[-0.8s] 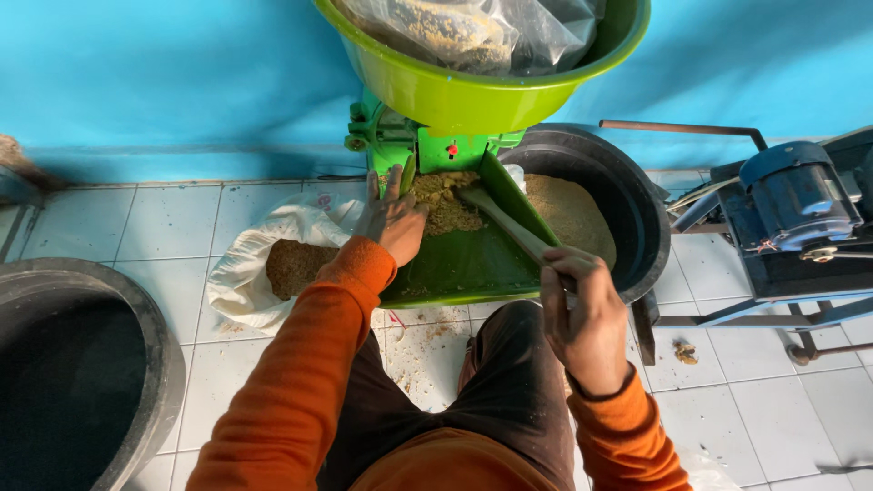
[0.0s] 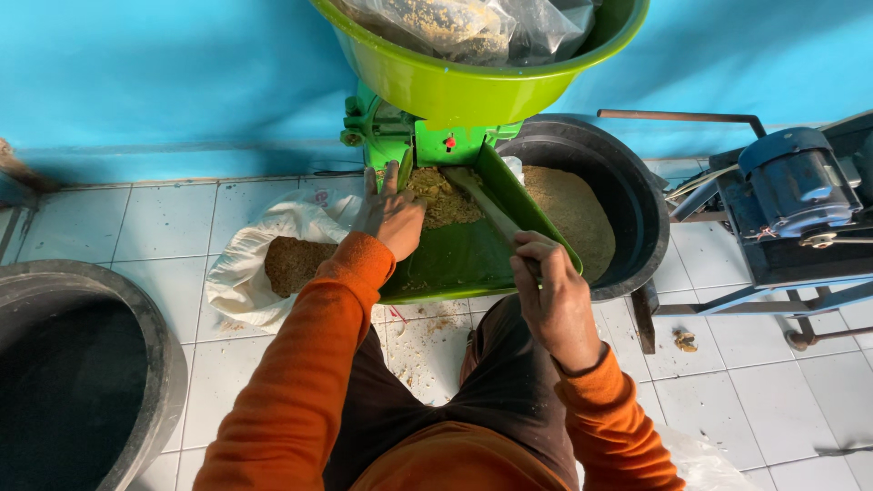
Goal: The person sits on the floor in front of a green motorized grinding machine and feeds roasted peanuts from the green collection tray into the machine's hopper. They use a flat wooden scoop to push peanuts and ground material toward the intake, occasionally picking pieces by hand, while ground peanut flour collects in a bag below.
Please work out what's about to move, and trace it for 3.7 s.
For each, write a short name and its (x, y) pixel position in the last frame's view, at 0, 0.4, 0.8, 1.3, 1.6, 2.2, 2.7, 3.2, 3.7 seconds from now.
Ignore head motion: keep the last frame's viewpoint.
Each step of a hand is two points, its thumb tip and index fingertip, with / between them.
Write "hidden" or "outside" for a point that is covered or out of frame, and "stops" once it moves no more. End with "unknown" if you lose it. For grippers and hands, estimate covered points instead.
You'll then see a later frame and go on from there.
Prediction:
flat wooden scoop: (496, 218) (578, 284) (466, 254) (460, 237) (461, 226) (461, 231) (480, 229) (470, 225) (493, 247)
left hand: (415, 215)/(421, 204) (388, 212)/(397, 191) (373, 225)/(380, 197) (404, 237)/(408, 196) (398, 234)/(404, 193) (399, 241)/(403, 202) stops
right hand: (517, 263)/(527, 254) (651, 322)/(688, 311) (494, 298)/(516, 291) (491, 283)/(503, 278) (482, 275)/(496, 270) (486, 279)/(505, 277) (503, 266)/(519, 262) (486, 263)/(502, 259) (520, 284)/(538, 271)

